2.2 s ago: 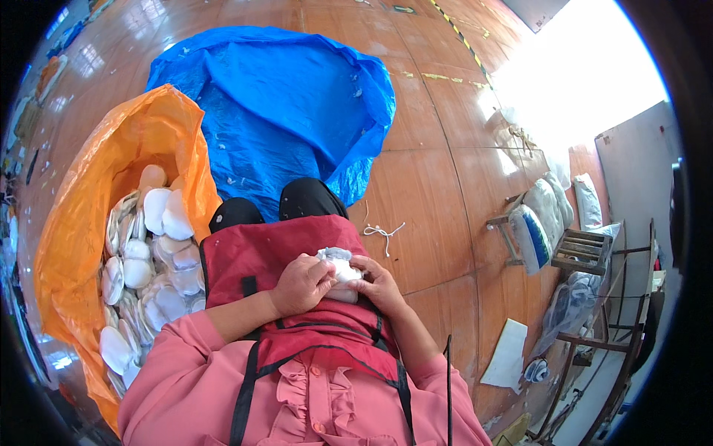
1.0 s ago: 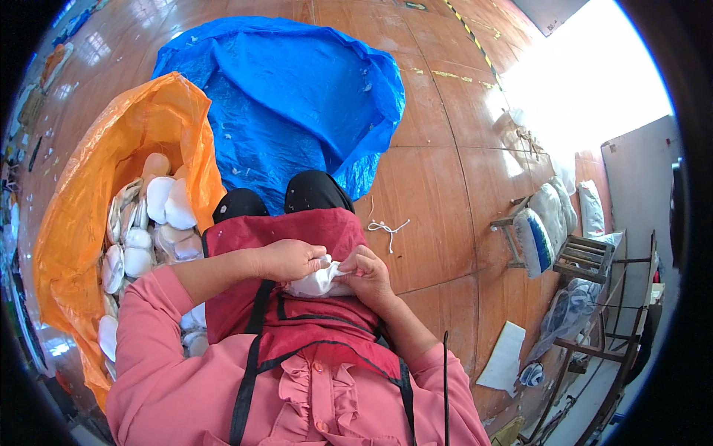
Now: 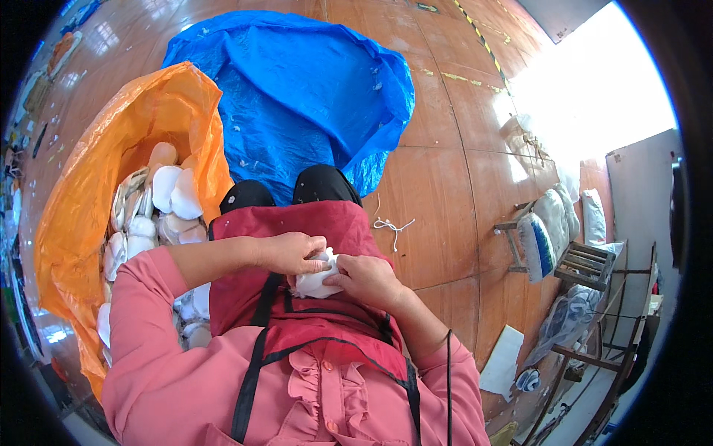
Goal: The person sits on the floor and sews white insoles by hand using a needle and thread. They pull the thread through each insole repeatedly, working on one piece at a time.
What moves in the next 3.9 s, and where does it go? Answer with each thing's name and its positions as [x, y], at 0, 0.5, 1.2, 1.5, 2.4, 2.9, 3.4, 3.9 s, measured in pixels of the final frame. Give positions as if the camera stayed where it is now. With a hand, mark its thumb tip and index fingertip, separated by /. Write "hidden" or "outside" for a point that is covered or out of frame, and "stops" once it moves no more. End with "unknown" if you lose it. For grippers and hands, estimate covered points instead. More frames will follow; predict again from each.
white fabric piece with grey trim: [317, 277] [320, 279] [324, 275] [330, 233] [343, 230] [348, 228] [346, 235] [349, 234]
left hand: [325, 267]/[316, 260] [324, 270]/[321, 272] [318, 268]/[316, 275] [327, 242]/[313, 246] [352, 246]/[340, 249] [357, 242]/[347, 246] [348, 251]/[339, 251] [354, 243]/[346, 246]
right hand: [327, 280]/[341, 275] [332, 284]/[343, 283] [338, 286]/[347, 285] [348, 251]/[356, 247] [359, 250]/[364, 236] [364, 250]/[370, 235] [361, 255]/[367, 244] [367, 256]/[366, 251]

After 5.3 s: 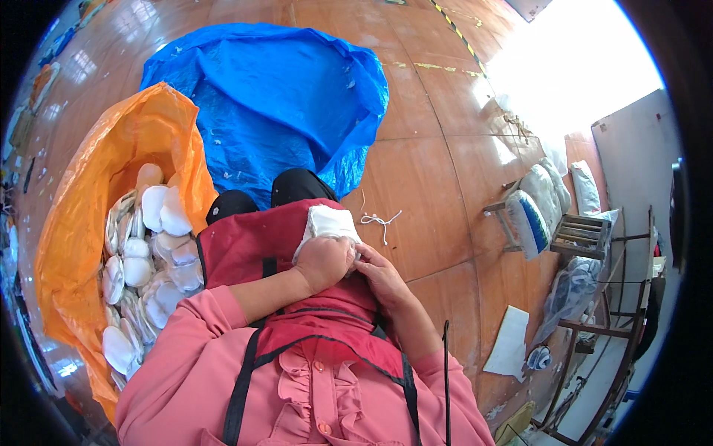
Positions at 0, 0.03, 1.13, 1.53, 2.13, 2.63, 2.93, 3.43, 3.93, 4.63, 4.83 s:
white fabric piece with grey trim: [331, 231] [330, 231] [329, 222] [327, 224] [333, 231] [341, 262] [342, 264] [344, 252] [349, 253] [348, 262] [347, 265]
left hand: [352, 249]/[343, 250] [352, 250]/[342, 251] [357, 239]/[346, 244] [355, 242]/[345, 245] [350, 259]/[339, 253] [333, 271]/[351, 245] [336, 268]/[347, 252] [340, 263]/[328, 249] [345, 264]/[336, 253] [342, 264]/[339, 254] [338, 267]/[335, 254]
right hand: [355, 263]/[346, 246] [354, 264]/[346, 247] [343, 254]/[351, 231] [342, 253]/[346, 239] [354, 262]/[353, 252] [350, 272]/[346, 259] [346, 279]/[345, 264] [350, 290]/[348, 287] [357, 262]/[362, 252] [356, 268]/[364, 267] [358, 271]/[366, 270]

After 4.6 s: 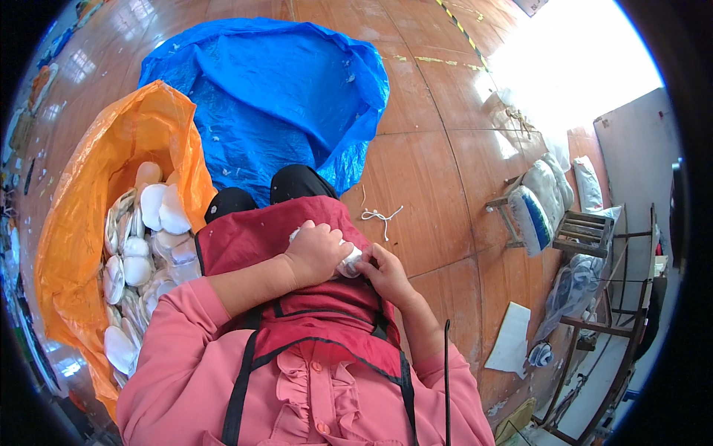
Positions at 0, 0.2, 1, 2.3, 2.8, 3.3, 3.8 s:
white fabric piece with grey trim: [349, 260] [347, 262] [343, 261] [333, 240] [347, 251] [342, 240] [344, 256]
left hand: [342, 262]/[339, 252] [338, 264]/[335, 251] [337, 265]/[346, 238] [334, 270]/[347, 241] [346, 256]/[351, 230] [350, 252]/[343, 218] [355, 257]/[351, 214]
right hand: [356, 266]/[365, 264] [359, 269]/[366, 268] [354, 258]/[356, 266] [354, 252]/[353, 269] [366, 246]/[366, 264] [366, 230]/[363, 244] [361, 240]/[350, 224]

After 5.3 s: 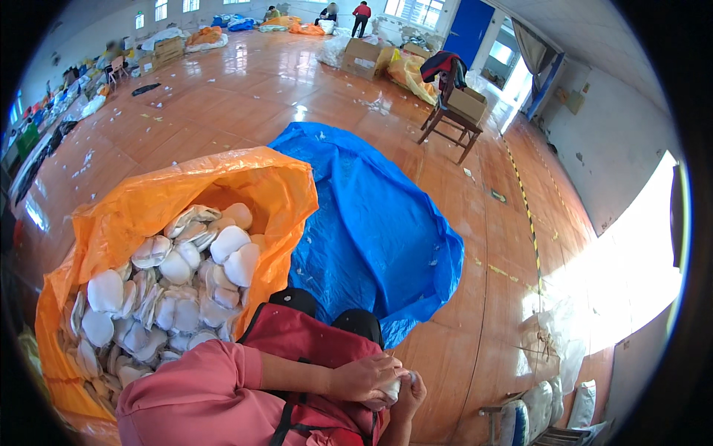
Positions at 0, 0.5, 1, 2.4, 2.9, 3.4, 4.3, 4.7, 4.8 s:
white fabric piece with grey trim: [390, 389] [382, 395] [376, 399] [350, 402] [357, 404] [355, 397] [348, 390] [345, 383] [344, 385]
left hand: [388, 397]/[405, 373] [376, 395]/[388, 384] [375, 399]/[377, 390] [363, 391]/[362, 385] [359, 396]/[360, 392] [361, 390]/[358, 382] [371, 373]/[358, 372] [364, 360]/[354, 363] [361, 361]/[351, 366]
right hand: [406, 374]/[400, 378] [398, 374]/[391, 378] [391, 372]/[386, 375] [380, 377]/[371, 381] [379, 377]/[371, 381] [373, 376]/[368, 379] [355, 392]/[363, 394] [354, 395]/[362, 405] [353, 399]/[361, 409]

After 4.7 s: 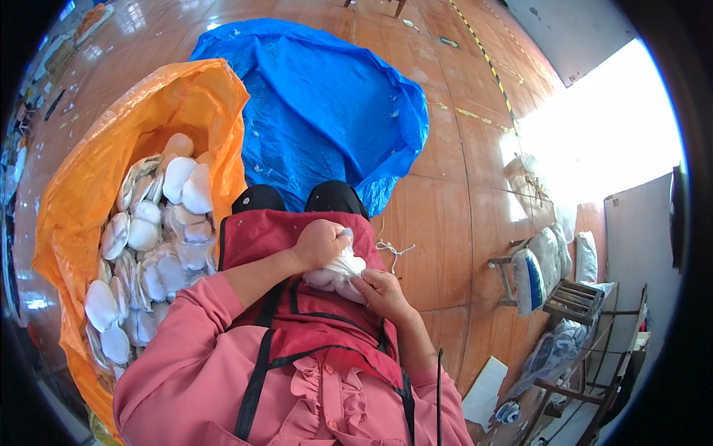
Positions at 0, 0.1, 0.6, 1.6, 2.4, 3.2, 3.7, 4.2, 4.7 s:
white fabric piece with grey trim: [340, 271] [339, 273] [354, 248] [345, 279] [343, 263] [346, 269] [357, 255] [351, 251] [347, 250]
left hand: [350, 238]/[341, 245] [348, 240]/[339, 249] [351, 221]/[350, 235] [362, 248]/[344, 253] [352, 232]/[344, 247] [356, 254]/[350, 259] [362, 284]/[342, 281] [363, 284]/[349, 282] [366, 286]/[349, 283]
right hand: [353, 282]/[367, 289] [355, 287]/[367, 295] [374, 271]/[383, 262] [367, 268]/[367, 252] [354, 262]/[362, 271] [368, 266]/[372, 258] [372, 267]/[374, 259] [358, 283]/[370, 252] [347, 291]/[364, 249]

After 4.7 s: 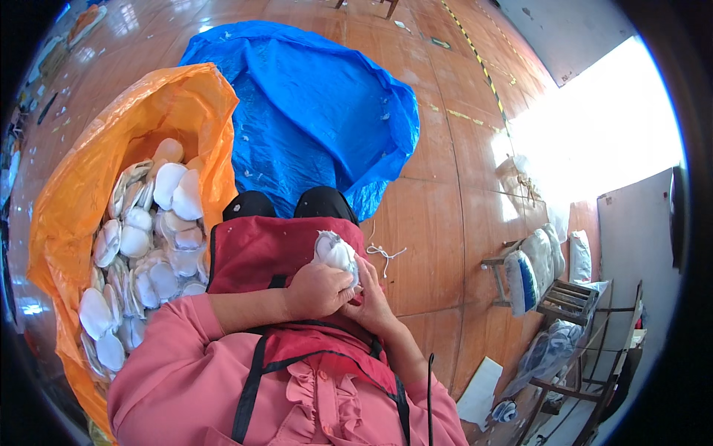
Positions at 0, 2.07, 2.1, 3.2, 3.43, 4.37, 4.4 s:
white fabric piece with grey trim: [336, 258] [336, 277] [336, 277] [337, 271] [335, 272] [328, 273] [329, 273]
left hand: [356, 293]/[339, 291] [326, 275]/[343, 252] [326, 274]/[342, 254] [324, 284]/[336, 275] [325, 289]/[333, 272] [326, 306]/[334, 294] [328, 308]/[336, 294]
right hand: [338, 298]/[354, 256] [363, 276]/[359, 266] [362, 277]/[358, 266] [352, 281]/[354, 270] [345, 283]/[349, 269] [344, 291]/[341, 276] [344, 293]/[341, 277]

